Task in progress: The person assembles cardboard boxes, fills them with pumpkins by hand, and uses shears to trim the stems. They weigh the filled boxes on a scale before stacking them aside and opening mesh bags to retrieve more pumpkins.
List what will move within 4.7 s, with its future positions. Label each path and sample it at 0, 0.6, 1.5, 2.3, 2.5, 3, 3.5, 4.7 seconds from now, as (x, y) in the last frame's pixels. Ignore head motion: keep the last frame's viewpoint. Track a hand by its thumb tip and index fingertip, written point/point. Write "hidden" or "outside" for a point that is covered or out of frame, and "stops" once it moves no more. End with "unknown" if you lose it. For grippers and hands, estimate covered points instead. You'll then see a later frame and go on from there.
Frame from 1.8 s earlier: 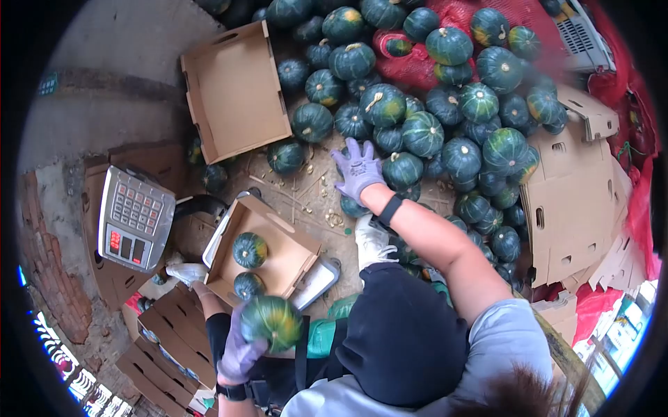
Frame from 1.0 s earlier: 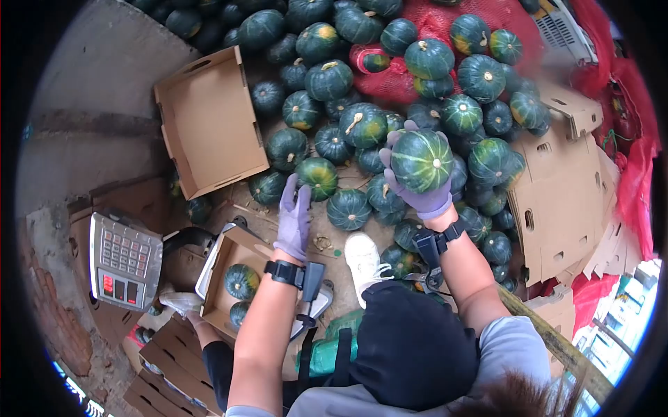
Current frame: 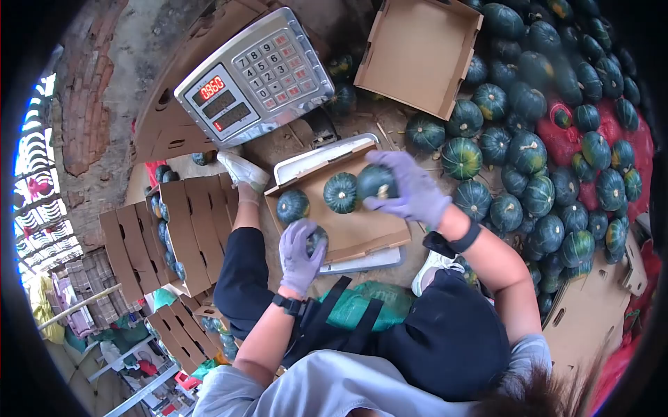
metal pruning shears: hidden hidden hidden hidden (469, 334) (469, 334) hidden (370, 251)
dark green pumpkin: (377, 185) (358, 175) stops
dark ribbed pumpkin: hidden hidden (379, 160) (379, 213) (379, 213) (379, 213) (379, 213) (374, 225)
left hand: (325, 247)/(311, 217) (342, 168)/(335, 149) (351, 126)/(395, 128) (344, 325)/(342, 303) (342, 329)/(343, 311) (338, 340)/(335, 318) (311, 326)/(313, 306) (363, 222)/(362, 214)
right hand: (371, 203)/(372, 160) (424, 173)/(428, 147) (439, 198)/(449, 151) (459, 231)/(470, 204) (522, 294)/(529, 283) (469, 320)/(488, 298) (503, 296)/(517, 285) (425, 221)/(399, 195)

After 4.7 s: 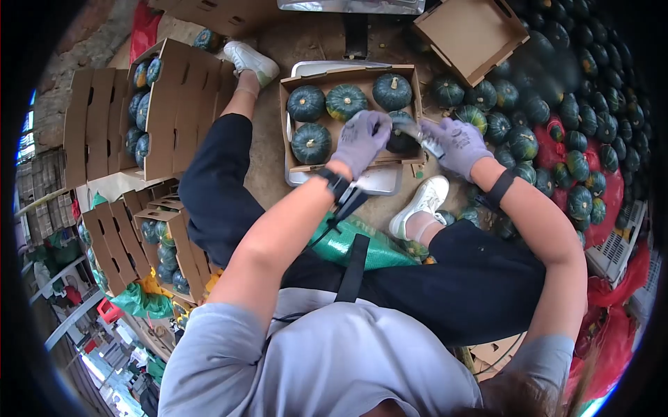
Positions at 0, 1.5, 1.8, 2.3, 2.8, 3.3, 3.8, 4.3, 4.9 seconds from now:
metal pruning shears: (423, 139) (366, 99) (356, 105) (330, 138) (328, 145) (468, 120) (470, 149) (479, 153) (479, 153)
pale-striped green pumpkin: (311, 144) (311, 144) (311, 144) (311, 144) (308, 138) (310, 144) (310, 144) (303, 140) (190, 276)
dark ribbed pumpkin: (402, 136) (387, 132) stops
left hand: (391, 130)/(389, 125) (345, 107)/(340, 86) (336, 109)/(339, 97) (314, 168)/(306, 145) (307, 152)/(306, 134) (341, 256)/(346, 235) (331, 171)/(319, 152) (322, 147)/(303, 115) (173, 262)/(190, 240)
right hand: (443, 151)/(427, 120) (401, 117)/(371, 86) (379, 126)/(368, 100) (361, 133)/(330, 123) (356, 155)/(332, 136) (459, 137)/(473, 104) (469, 160)/(474, 129) (413, 117)/(411, 92) (346, 113)/(338, 78)

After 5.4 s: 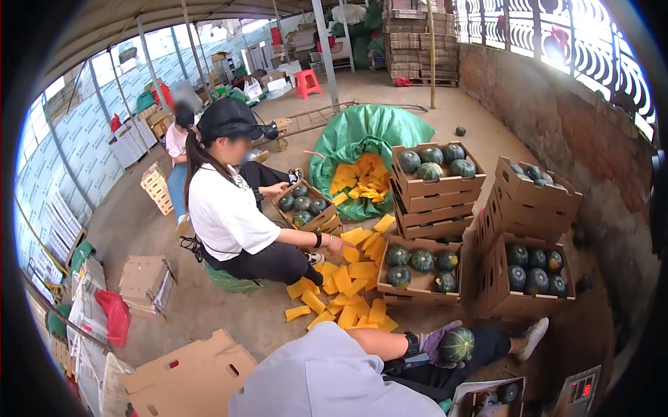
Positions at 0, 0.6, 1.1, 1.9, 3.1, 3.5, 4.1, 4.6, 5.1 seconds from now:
cardboard tray box: (493, 401) (493, 401) (493, 401) (493, 401) (522, 407) (514, 335) (459, 287) (429, 262) (429, 262)
pale-striped green pumpkin: (456, 345) (469, 364) outside outside outside outside outside outside hidden
left hand: (463, 322)/(473, 342) (483, 345)/(484, 358) (480, 396)/(477, 400) (486, 380)/(477, 391) (510, 389)/(515, 377) (452, 324)/(474, 308) unknown
right hand: (484, 396)/(496, 394) (498, 385)/(507, 374) outside unknown

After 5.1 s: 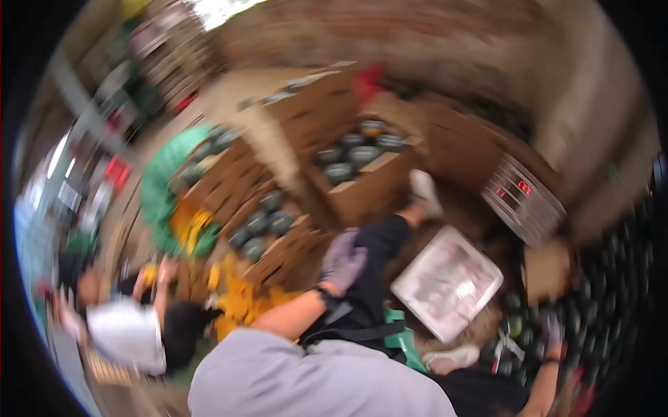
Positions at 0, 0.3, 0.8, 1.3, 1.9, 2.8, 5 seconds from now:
cardboard tray box: (549, 271) (549, 271) (560, 273) (531, 282) (452, 277) stops
round green pumpkin: hidden (565, 376) (565, 376) (565, 376) (567, 357) (510, 286) (510, 286)
green pumpkin with an orange spot: hidden (549, 384) (549, 384) (549, 384) (549, 384) (490, 315) (524, 305)
left hand: (362, 250)/(355, 233) (355, 245)/(350, 227) (438, 246)/(441, 220) (522, 321)/(529, 307) (473, 327)/(485, 312) (506, 296)/(509, 293) (514, 311)/(512, 301)
right hand: (545, 314)/(547, 305) (530, 322)/(548, 314) (544, 313)/(545, 311) (539, 356)/(548, 352) (563, 367)/(564, 351) (529, 336)/(535, 324) (544, 396)/(556, 388)

